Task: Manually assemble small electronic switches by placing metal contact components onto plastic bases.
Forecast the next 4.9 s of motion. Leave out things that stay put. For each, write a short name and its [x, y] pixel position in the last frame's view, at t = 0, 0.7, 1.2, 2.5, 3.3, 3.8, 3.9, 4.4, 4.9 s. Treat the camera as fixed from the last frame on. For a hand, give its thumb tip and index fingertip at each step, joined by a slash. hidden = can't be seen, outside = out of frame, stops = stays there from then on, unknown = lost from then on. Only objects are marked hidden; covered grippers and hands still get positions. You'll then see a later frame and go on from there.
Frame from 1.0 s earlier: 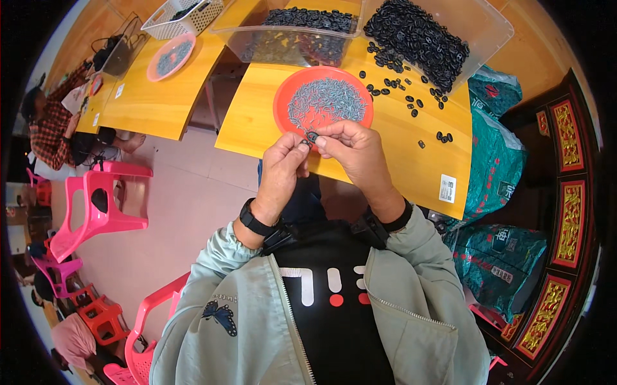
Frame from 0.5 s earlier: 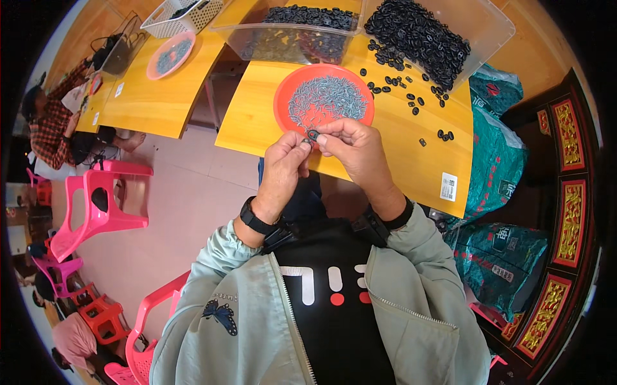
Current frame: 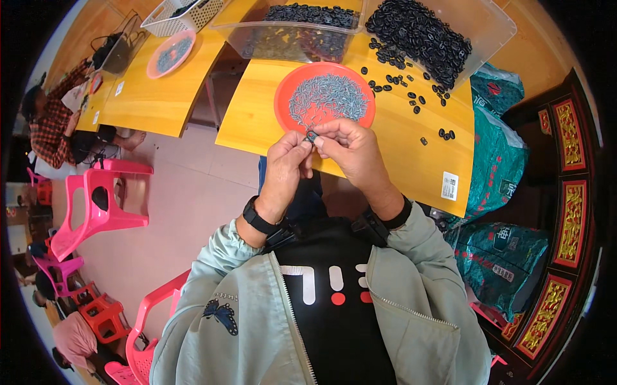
black oval plastic switch base: [312, 136] [316, 136] [318, 140] [313, 155] hidden hidden hidden hidden hidden
left hand: [307, 143]/[309, 151] [307, 141]/[314, 149] [311, 145]/[317, 155] [312, 161]/[306, 153] [310, 149]/[309, 150] [309, 151]/[308, 152] [305, 151]/[305, 151] [297, 145]/[297, 146] [290, 142]/[290, 151]
right hand: [319, 141]/[315, 134] [318, 149]/[314, 132] [321, 153]/[317, 135] [320, 166]/[311, 151] [364, 1]/outside [377, 85]/[379, 78] [371, 86]/[374, 80] [369, 92]/[368, 85] [456, 147]/[458, 143]

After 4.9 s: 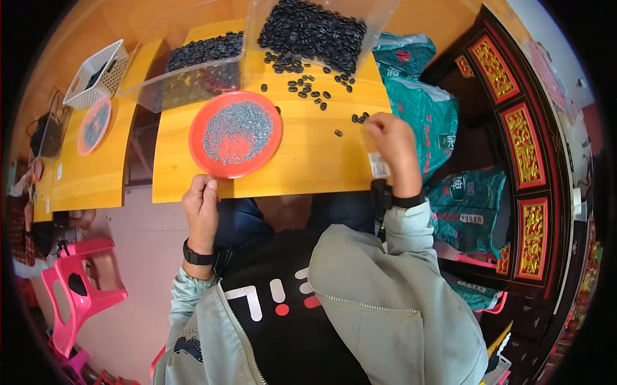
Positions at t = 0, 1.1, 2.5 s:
left hand: [212, 181]/[215, 189] [208, 187]/[212, 195] [220, 158]/[224, 162]
right hand: [372, 126]/[373, 122] [319, 97]/[321, 95] [231, 152]/[225, 148]

